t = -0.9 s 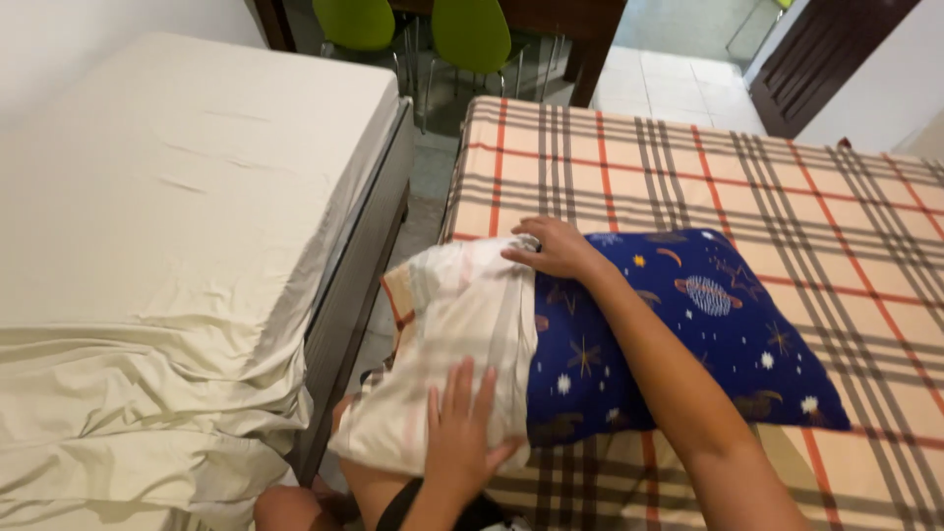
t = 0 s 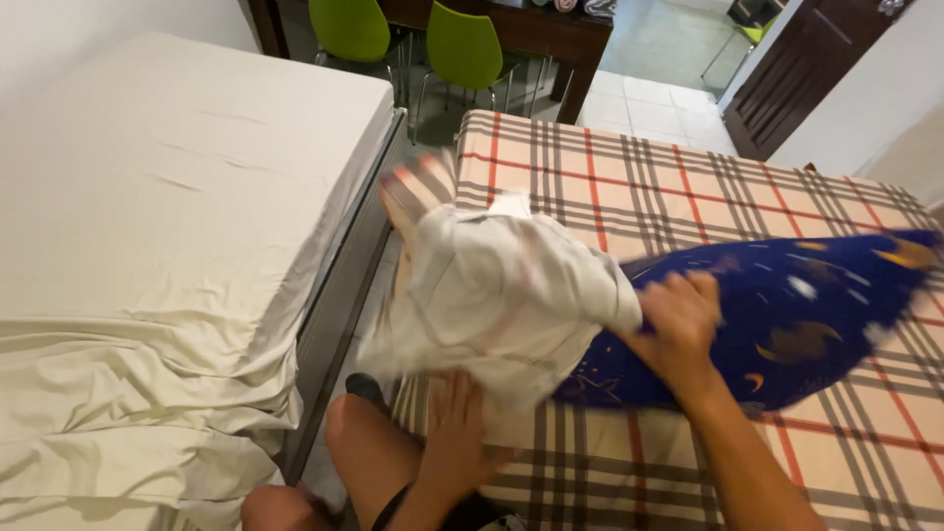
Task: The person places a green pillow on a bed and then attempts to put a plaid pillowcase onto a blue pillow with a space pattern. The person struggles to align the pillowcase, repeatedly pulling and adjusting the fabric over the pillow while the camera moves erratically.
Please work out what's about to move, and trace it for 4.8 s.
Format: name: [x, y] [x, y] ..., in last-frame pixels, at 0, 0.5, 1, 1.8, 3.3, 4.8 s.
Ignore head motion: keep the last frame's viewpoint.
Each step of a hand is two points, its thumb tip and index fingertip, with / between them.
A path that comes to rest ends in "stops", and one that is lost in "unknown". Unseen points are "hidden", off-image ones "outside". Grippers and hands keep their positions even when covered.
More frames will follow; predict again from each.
blue space-pattern pillow: [723, 324] [620, 346] [611, 341] [611, 341] [611, 341] [605, 359]
pale plaid pillowcase: [494, 302] [446, 328] [447, 336] [430, 350] [421, 347] [322, 402]
left hand: [519, 445]/[483, 383] [413, 383]/[401, 375] [343, 409]/[376, 403] [317, 434]/[285, 447] [483, 441]/[454, 389] [178, 438]/[183, 424]
right hand: [603, 313]/[643, 320] [515, 452]/[510, 428] [509, 444]/[506, 443] [501, 463]/[499, 444] [510, 307]/[504, 298] [528, 282]/[534, 248]

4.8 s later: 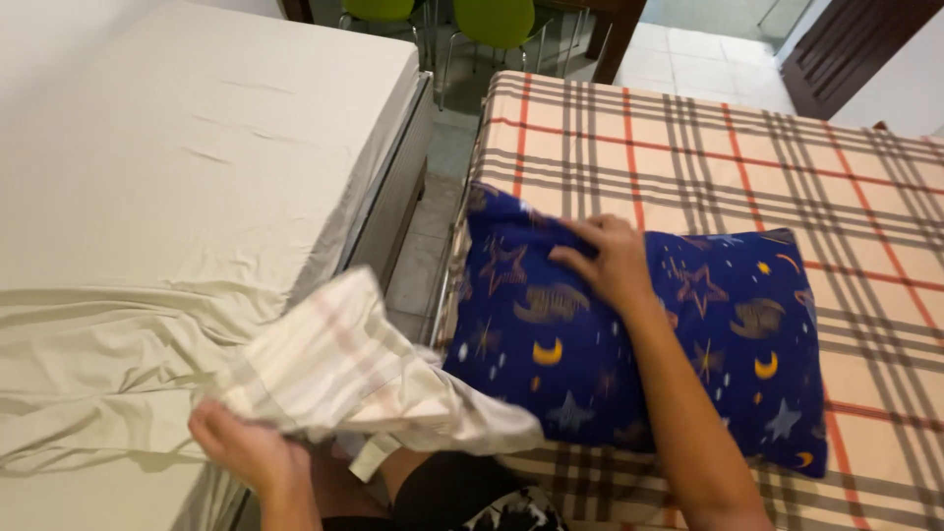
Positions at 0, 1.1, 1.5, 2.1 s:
blue space-pattern pillow: [634, 339] [626, 313] stops
pale plaid pillowcase: [347, 376] [318, 385] [366, 410] [367, 402]
left hand: [211, 408]/[216, 395] [329, 454]/[246, 439] [358, 448]/[277, 400] [269, 436]/[289, 438]
right hand: [553, 258]/[561, 223] [370, 374]/[390, 320] [424, 296]/[392, 305] [402, 295]/[412, 261]

